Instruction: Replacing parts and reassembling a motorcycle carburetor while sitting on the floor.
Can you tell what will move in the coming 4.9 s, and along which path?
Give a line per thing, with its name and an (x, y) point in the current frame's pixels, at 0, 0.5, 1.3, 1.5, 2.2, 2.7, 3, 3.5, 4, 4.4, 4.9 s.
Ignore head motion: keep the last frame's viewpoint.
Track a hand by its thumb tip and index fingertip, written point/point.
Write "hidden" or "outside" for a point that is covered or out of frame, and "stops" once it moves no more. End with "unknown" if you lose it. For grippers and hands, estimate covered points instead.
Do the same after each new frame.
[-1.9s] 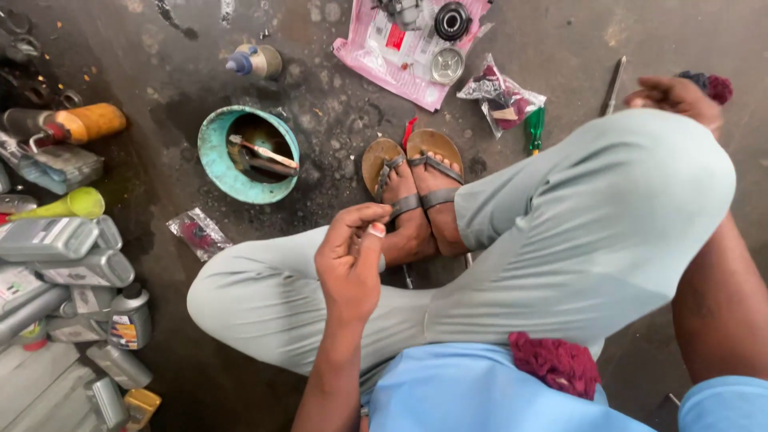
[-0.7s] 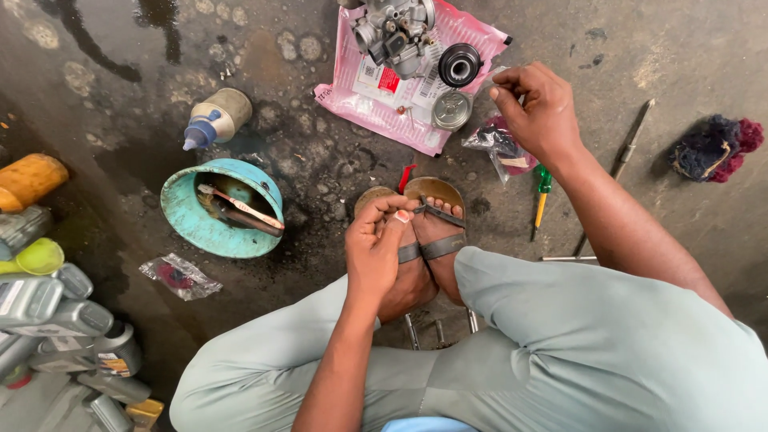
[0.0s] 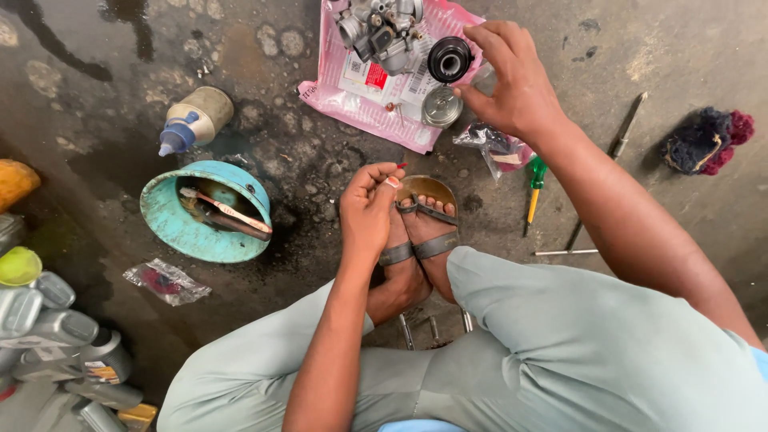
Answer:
black carburetor diaphragm slide: (449, 59) (449, 58) (414, 166) (405, 186) (373, 191) (372, 288) outside outside outside outside outside
thin metal jet needle: (401, 115) (401, 115) (401, 115) (401, 115) (439, 114) (474, 113) outside outside outside outside outside
left hand: (393, 179)/(396, 168) (397, 176)/(399, 165) (410, 180)/(397, 152) (402, 188)/(396, 164) (384, 195)/(368, 175) (386, 255)/(357, 250) (408, 383)/(367, 401) outside outside outside outside
right hand: (464, 90)/(473, 34) (457, 83)/(448, 30) (414, 190)/(410, 129) (408, 207)/(403, 144) (417, 115)/(420, 98) (476, 124)/(483, 98) outside outside outside outside outside

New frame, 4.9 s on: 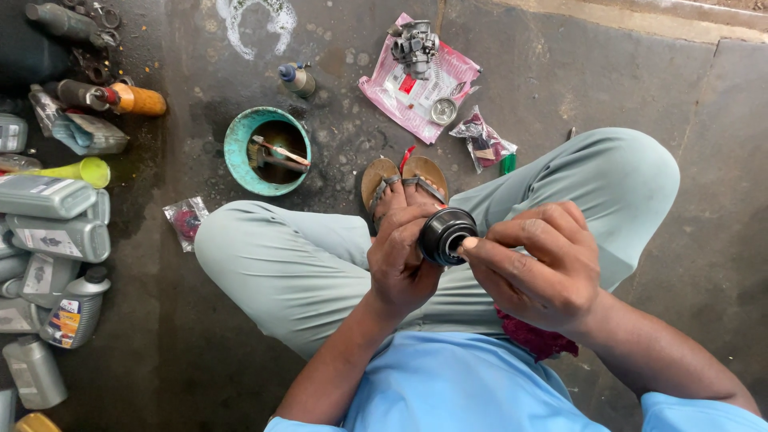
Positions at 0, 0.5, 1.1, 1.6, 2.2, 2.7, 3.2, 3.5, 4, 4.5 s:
black carburetor diaphragm slide: (448, 236) (454, 238) (460, 244) (459, 243) (460, 247) (463, 252) stops
left hand: (451, 239)/(432, 222) (451, 240)/(441, 222) (457, 245)/(447, 226) (458, 246)/(449, 226) (453, 248)/(448, 225) (456, 256)/(449, 236) (458, 257)/(453, 234) stops
right hand: (473, 248)/(474, 243) (478, 261)/(473, 249) (485, 265)/(478, 254) (484, 270)/(475, 251) (490, 280)/(476, 260) (492, 267)/(492, 259) (496, 272)/(492, 262) (489, 275)/(489, 261) (492, 281)/(487, 264) (503, 278)/(499, 258)

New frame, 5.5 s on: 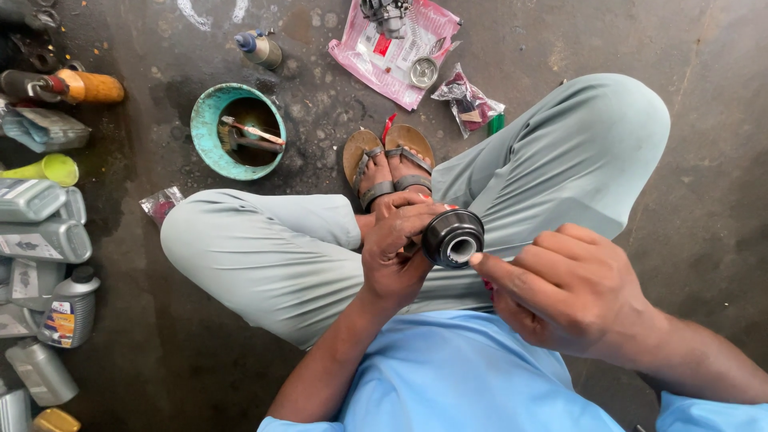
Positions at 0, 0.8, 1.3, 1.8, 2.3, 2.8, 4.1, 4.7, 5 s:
black carburetor diaphragm slide: (454, 239) (439, 238) (438, 250) (443, 251) (451, 251) (439, 220) (384, 187) (384, 208) (355, 191)
thin metal jet needle: hidden hidden hidden hidden hidden hidden (413, 217) (400, 223) (393, 227)
left hand: (450, 241)/(440, 219) (430, 240)/(431, 219) (439, 254)/(428, 235) (440, 251)/(432, 233) (434, 246)/(435, 234) (436, 231)/(424, 207) (388, 222)/(402, 181) (396, 235)/(394, 181) (360, 230)/(371, 185)
right hand: (506, 280)/(488, 261) (507, 300)/(478, 258) (553, 279)/(545, 248) (506, 313)/(470, 273) (483, 298)/(477, 276) (470, 284)/(454, 236) (423, 231)/(418, 238) (416, 232)/(420, 230) (520, 299)/(518, 274)

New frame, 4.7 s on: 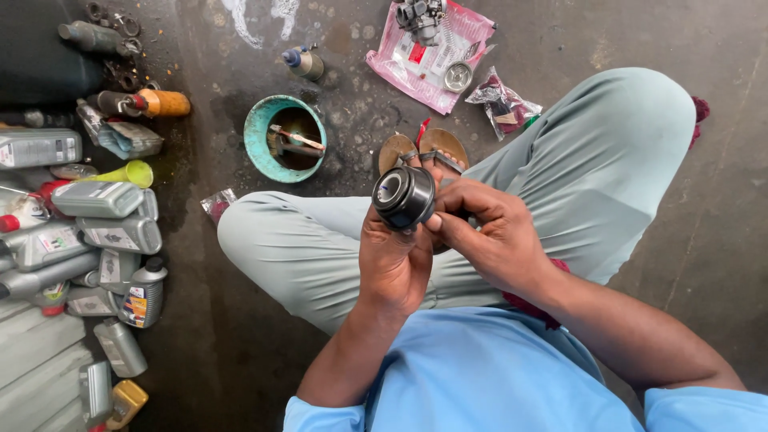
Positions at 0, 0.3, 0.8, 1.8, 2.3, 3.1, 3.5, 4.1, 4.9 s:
black carburetor diaphragm slide: (402, 198) (375, 182) (452, 255) (450, 268) (386, 222) (346, 193) (362, 200) (350, 200) (400, 234)
thin metal jet needle: (417, 213) (410, 216) hidden hidden hidden (391, 220) (393, 219) (394, 217) hidden
maroon yarn rag: (536, 300) (536, 300) (541, 233) (483, 240) (451, 231) (468, 228) (439, 233) (477, 250) (516, 306)
left hand: (410, 222)/(413, 174) (377, 216)/(392, 177) (455, 252)/(451, 229) (456, 269)/(449, 239) (400, 249)/(399, 205) (349, 222)/(363, 186) (367, 229)/(382, 187) (366, 226)/(361, 186) (406, 228)/(383, 208)
right hand: (435, 223)/(439, 220) (546, 295)/(545, 269) (539, 242)/(528, 211) (453, 254)/(479, 232) (444, 245)/(466, 193) (438, 238)/(469, 212) (407, 237)/(427, 212) (447, 247)/(459, 234) (529, 314)/(515, 286)

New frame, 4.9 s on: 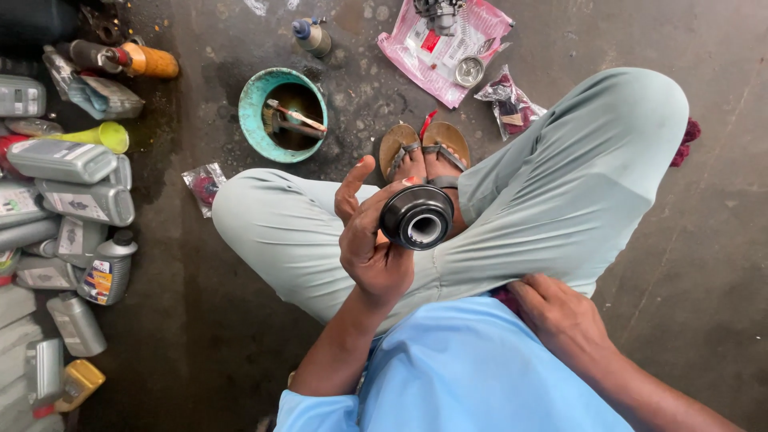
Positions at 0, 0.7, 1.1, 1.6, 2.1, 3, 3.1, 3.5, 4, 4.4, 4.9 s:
black carburetor diaphragm slide: (418, 218) (358, 164) (380, 143) (366, 145) (367, 143) (390, 212) (407, 229) (427, 242) (436, 240) (438, 257) (437, 266)
small orange needle retainer: (433, 66) (433, 66) (433, 66) (433, 66) (442, 101) (466, 194) (459, 206) (458, 227) (460, 243) (478, 244) (487, 268)
maroon yarn rag: (509, 298) (532, 316) stops
left hand: (422, 213)/(403, 190) (369, 172)/(345, 150) (388, 144)/(369, 122) (374, 144)/(361, 131) (376, 145)/(361, 133) (402, 222)/(391, 200) (419, 243)/(407, 213) (444, 246)/(426, 222) (436, 243)/(435, 224) (453, 255)/(436, 238) (454, 264)/(434, 248)
right hand: (522, 306)/(510, 278) (660, 285)/(612, 281) (519, 169)/(548, 185) (442, 89)/(446, 83) (438, 79)/(439, 76) (483, 192)/(464, 181) (476, 204)/(459, 197) (475, 226)/(460, 217) (475, 248)/(463, 236) (492, 248)/(481, 239) (502, 272)/(493, 264)

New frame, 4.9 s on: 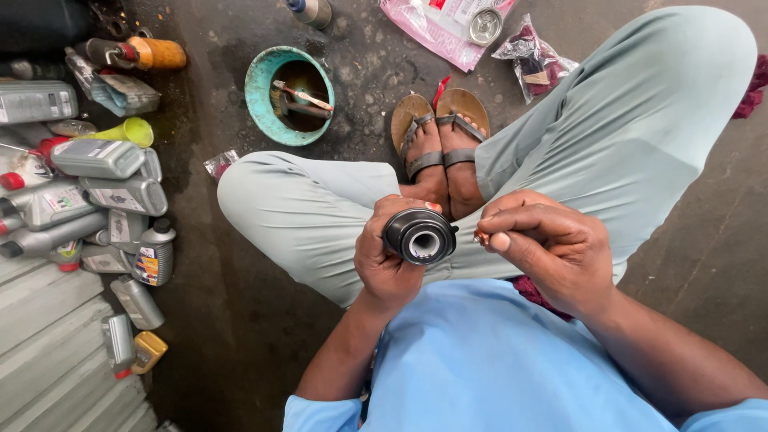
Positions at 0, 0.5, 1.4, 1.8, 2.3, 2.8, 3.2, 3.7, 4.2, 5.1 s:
black carburetor diaphragm slide: (420, 238) (424, 236) (424, 236) (438, 228) (434, 222) (437, 232) (337, 237) (377, 210) (404, 214) (458, 234)
small orange needle retainer: (484, 238) (484, 238) (481, 239) (470, 231) hidden hidden hidden hidden hidden hidden
green and yellow screwdriver: (568, 80) (568, 80) (568, 80) (568, 80) (568, 80) (568, 80) (568, 80) (580, 140) (745, 102) (704, 158)
left hand: (440, 235)/(415, 218) (445, 239)/(420, 219) (444, 233)/(421, 219) (445, 227)/(429, 212) (443, 220)/(432, 204) (452, 232)/(436, 208) (359, 226)/(333, 216) (397, 202)/(368, 189) (422, 213)/(395, 191) (465, 238)/(450, 218)
right hand: (497, 241)/(486, 233) (496, 244)/(489, 232) (494, 244)/(488, 234) (483, 238)/(488, 216) (468, 243)/(451, 223) unknown

